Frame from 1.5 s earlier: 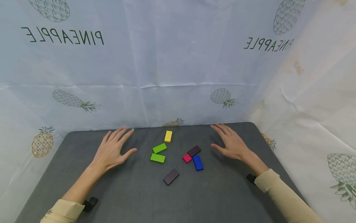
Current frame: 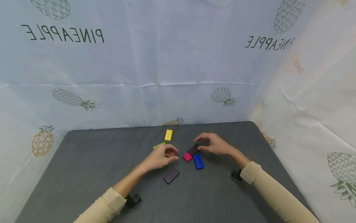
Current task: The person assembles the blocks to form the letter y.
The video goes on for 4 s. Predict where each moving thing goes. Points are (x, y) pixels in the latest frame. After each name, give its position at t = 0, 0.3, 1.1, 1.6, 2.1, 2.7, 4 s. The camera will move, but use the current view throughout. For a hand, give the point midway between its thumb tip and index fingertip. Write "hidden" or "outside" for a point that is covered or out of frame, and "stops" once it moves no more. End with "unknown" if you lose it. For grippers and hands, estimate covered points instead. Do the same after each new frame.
left hand: (178, 158) (182, 159) (187, 160) (186, 159) stops

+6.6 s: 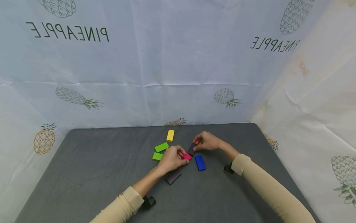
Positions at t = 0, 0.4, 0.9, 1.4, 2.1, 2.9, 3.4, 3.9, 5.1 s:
blue block: (200, 163) (200, 163) (200, 163) (200, 163) (200, 163) (200, 164) (201, 142) (200, 138) (198, 139)
right hand: (193, 148) (194, 147) (197, 149) (202, 158) (202, 164) (202, 165) (203, 143) (201, 139) (199, 138)

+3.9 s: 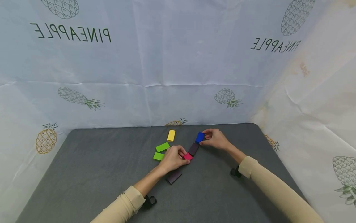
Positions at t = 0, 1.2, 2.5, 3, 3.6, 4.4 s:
left hand: (188, 161) (188, 161) (188, 161) (188, 161) (187, 158) (169, 137)
right hand: (202, 139) (199, 138) (200, 139) (199, 139) (200, 136) (189, 149)

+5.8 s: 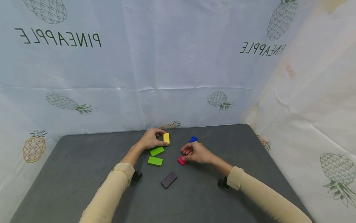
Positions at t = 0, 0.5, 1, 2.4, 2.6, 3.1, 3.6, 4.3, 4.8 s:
yellow block: (166, 138) (170, 142) (174, 148) (176, 151) stops
left hand: (166, 139) (170, 143) (174, 150) (176, 152) (176, 152) (176, 152) (176, 152) (172, 151) (161, 151)

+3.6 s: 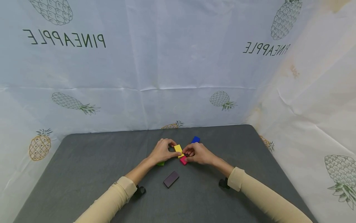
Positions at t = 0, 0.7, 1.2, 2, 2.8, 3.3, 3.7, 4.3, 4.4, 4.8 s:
green block: hidden hidden (160, 151) (161, 149) (170, 141) (170, 141) stops
left hand: (178, 152) (175, 150) (164, 150) (163, 150) (173, 143) (170, 141) (165, 143) (165, 139) (166, 139) (168, 139)

